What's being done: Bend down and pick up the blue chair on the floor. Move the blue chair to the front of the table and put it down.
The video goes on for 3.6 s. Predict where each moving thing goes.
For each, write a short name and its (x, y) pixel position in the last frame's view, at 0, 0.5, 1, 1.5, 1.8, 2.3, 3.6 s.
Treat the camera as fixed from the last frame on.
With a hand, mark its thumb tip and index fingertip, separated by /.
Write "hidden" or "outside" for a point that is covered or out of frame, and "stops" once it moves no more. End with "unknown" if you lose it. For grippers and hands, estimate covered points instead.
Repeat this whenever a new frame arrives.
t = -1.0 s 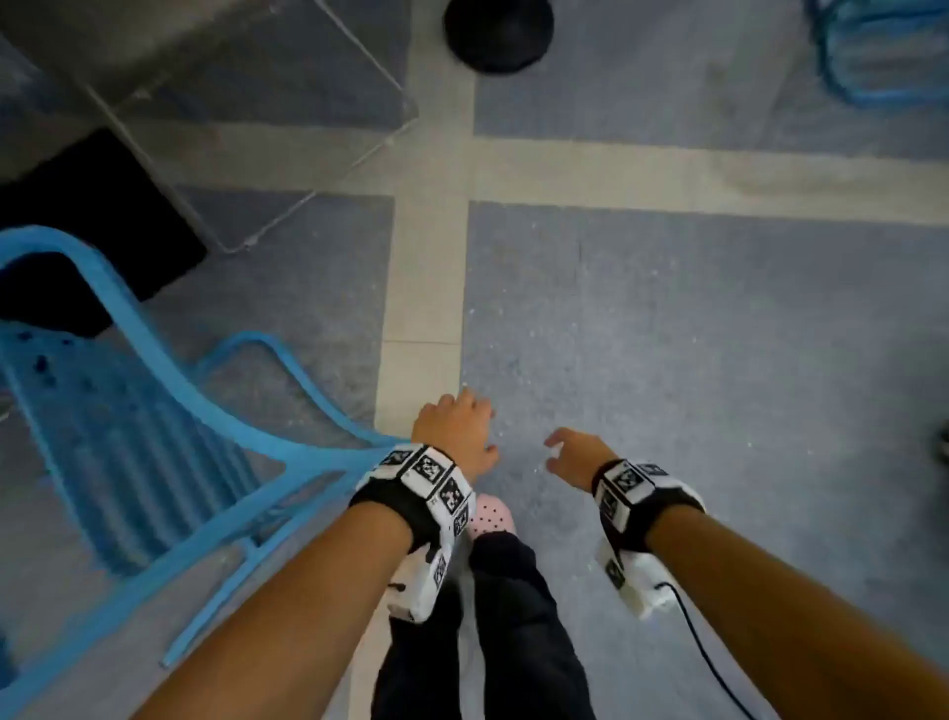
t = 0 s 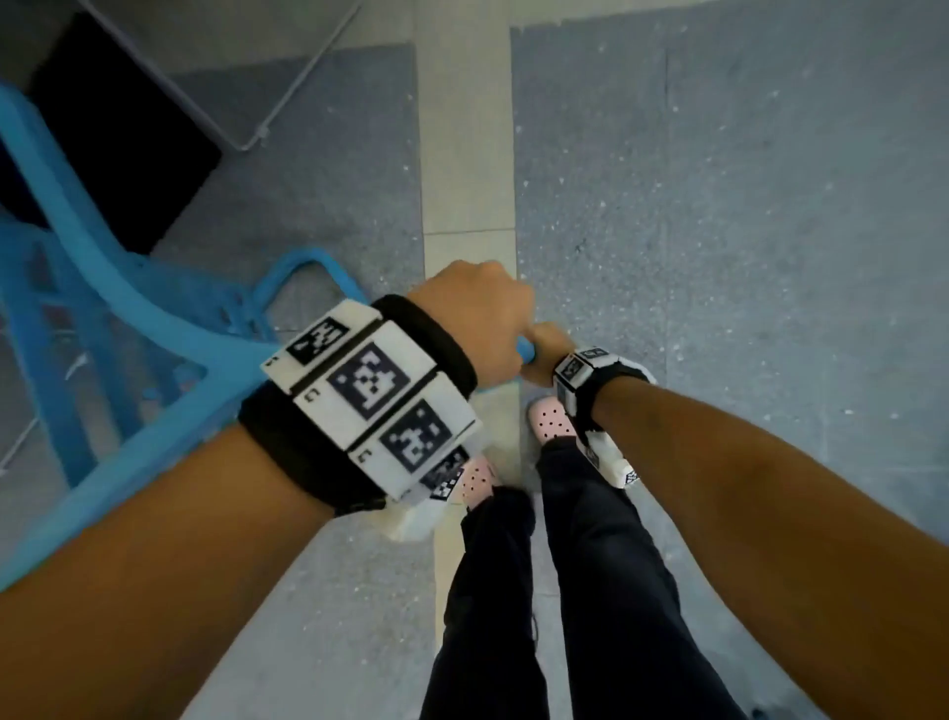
blue slatted armchair: (163, 356) outside outside outside outside outside outside
right hand: (520, 362)/(505, 345) (162, 623)/(172, 541) outside outside outside outside outside

